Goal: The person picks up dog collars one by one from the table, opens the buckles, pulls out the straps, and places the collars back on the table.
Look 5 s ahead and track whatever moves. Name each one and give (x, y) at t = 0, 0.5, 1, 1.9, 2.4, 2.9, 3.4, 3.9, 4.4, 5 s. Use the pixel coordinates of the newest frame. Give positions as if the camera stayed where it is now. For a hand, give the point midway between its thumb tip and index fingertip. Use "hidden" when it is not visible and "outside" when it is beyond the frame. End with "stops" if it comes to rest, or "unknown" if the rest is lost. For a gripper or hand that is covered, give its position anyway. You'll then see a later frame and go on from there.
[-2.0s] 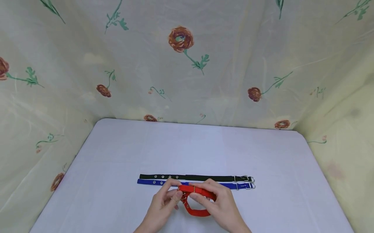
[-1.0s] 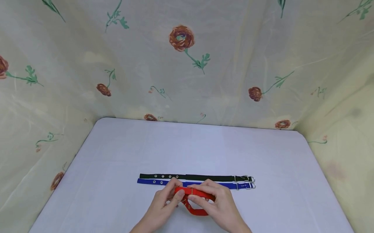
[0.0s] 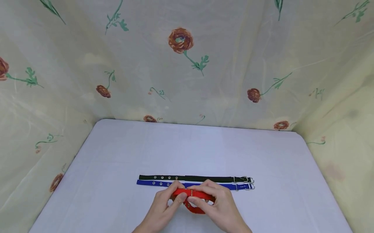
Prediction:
red dog collar: (193, 198) (198, 198) (195, 198) (192, 201) (191, 203) stops
left hand: (195, 187) (193, 185) (193, 185) (199, 193) (200, 194) (201, 192) (198, 188) stops
right hand: (194, 188) (200, 185) (201, 181) (197, 189) (200, 188) (199, 189) (198, 186) (196, 187) (198, 190) (199, 188)

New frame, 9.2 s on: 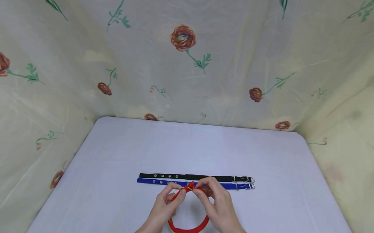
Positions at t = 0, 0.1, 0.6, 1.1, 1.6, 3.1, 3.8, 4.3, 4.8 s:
red dog collar: (189, 210) (190, 210) (191, 211) (189, 211) (191, 221) (196, 198) (198, 176) (197, 170) (195, 168)
left hand: (194, 183) (194, 184) (195, 184) (194, 185) (192, 186) (155, 163) (153, 160) stops
right hand: (201, 182) (201, 183) (201, 184) (202, 183) (208, 178) (245, 159) (257, 156) (251, 163) (249, 163)

